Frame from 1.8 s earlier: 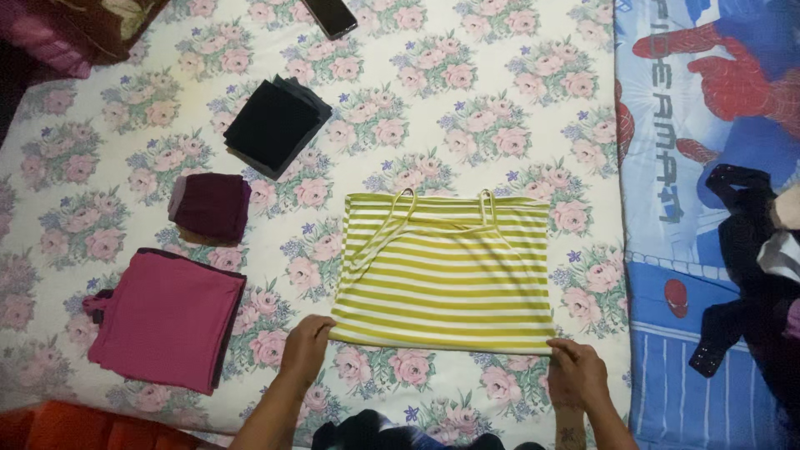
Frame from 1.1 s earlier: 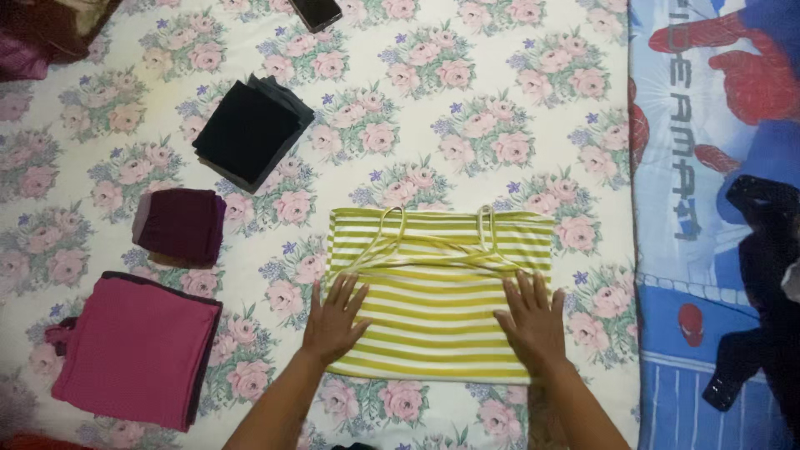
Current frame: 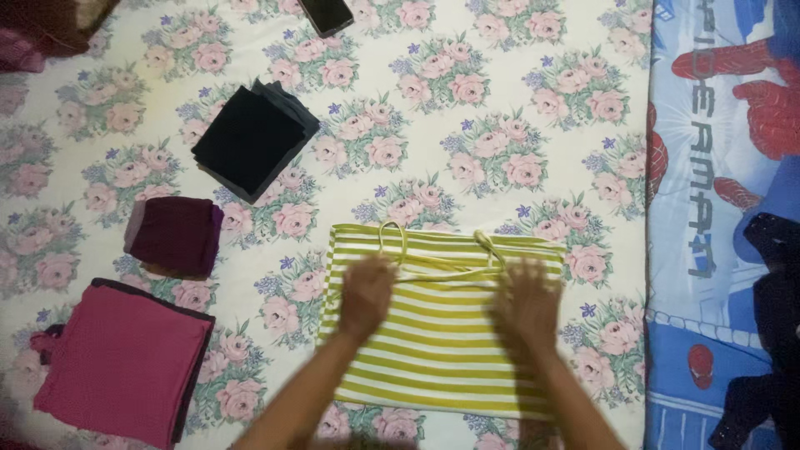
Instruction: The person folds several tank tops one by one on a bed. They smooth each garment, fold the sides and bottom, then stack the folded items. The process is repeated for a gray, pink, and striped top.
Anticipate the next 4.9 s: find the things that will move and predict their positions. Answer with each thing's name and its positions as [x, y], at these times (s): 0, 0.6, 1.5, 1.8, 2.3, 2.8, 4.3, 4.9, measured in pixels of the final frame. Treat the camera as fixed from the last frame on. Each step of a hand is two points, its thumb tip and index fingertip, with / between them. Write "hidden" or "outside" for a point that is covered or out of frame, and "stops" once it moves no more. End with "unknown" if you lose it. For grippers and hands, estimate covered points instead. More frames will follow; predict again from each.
yellow-green and white striped tank top: [440, 320] [440, 320] [458, 350] [512, 368] [483, 293] [452, 296] [454, 340] [454, 340]
left hand: [390, 274]/[395, 267] [326, 371]/[300, 355] [469, 346]/[461, 351] [424, 388]/[395, 380] [399, 260]/[397, 248] [397, 363]/[400, 364] [414, 315]/[413, 277] [379, 395]/[406, 369]
right hand: [487, 301]/[503, 268] [545, 419]/[544, 389] [483, 352]/[481, 343] [622, 349]/[617, 330] [607, 261]/[607, 240] [517, 369]/[517, 364] [458, 315]/[471, 274] [527, 387]/[514, 349]

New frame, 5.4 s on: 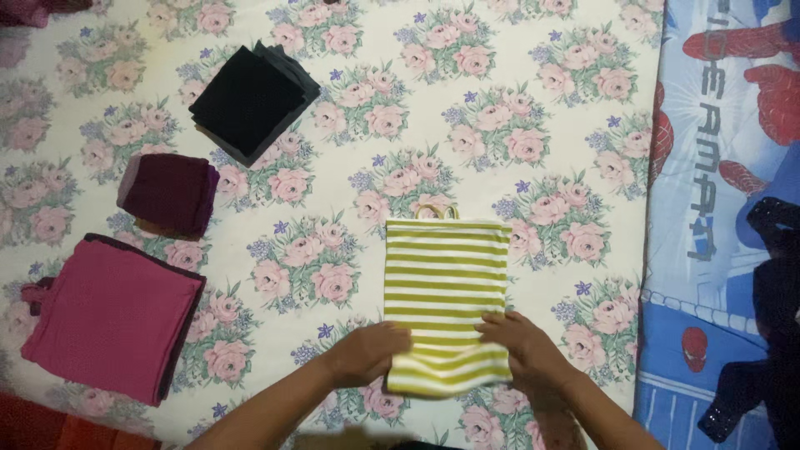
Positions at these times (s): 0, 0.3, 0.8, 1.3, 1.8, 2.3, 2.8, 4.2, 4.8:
yellow-green and white striped tank top: [446, 307] [446, 260] [443, 256] [439, 259] [433, 251] [326, 162] [301, 157] [301, 157] [280, 124]
stack of folded black and gray tops: [254, 104] [254, 104] [254, 104] [254, 104] [254, 104] [254, 104] [255, 78] [331, 162] [290, 88]
left hand: [394, 354]/[408, 342] [383, 252]/[401, 264] [384, 270]/[375, 256] [417, 261]/[407, 227] [400, 254]/[401, 243] [307, 202]/[285, 182] [252, 118]/[249, 140] [292, 187]/[263, 197] [250, 116]/[247, 108]
right hand: [502, 353]/[479, 330] [498, 256]/[492, 270] [495, 255]/[503, 243] [458, 254]/[472, 222] [483, 241]/[485, 244] [386, 144]/[393, 131] [311, 54]/[320, 67] [379, 142]/[393, 140] [302, 69]/[302, 45]

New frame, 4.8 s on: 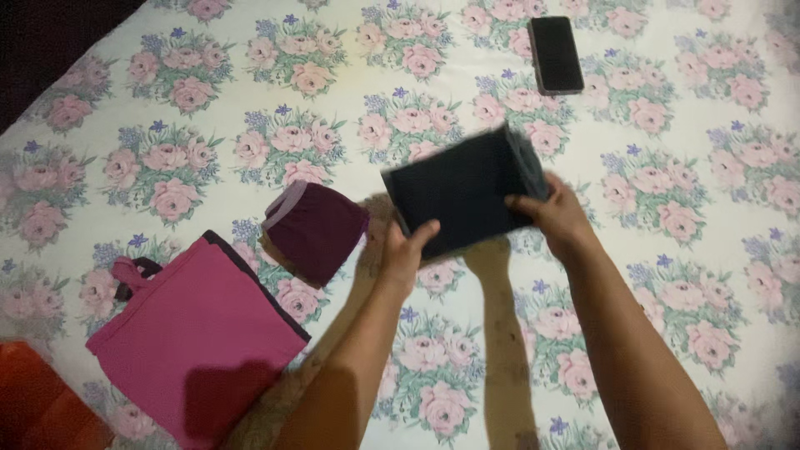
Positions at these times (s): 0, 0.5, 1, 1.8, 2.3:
yellow-green and white striped tank top: [454, 238] [440, 199] [440, 223] hidden hidden
stack of folded black and gray tops: [465, 191] [435, 157] [427, 170] stops
left hand: [436, 225]/[425, 204] [405, 198]/[372, 191] outside/[488, 398] outside outside
right hand: [512, 201]/[516, 172] [497, 191]/[517, 172] [506, 415]/[524, 382] outside outside

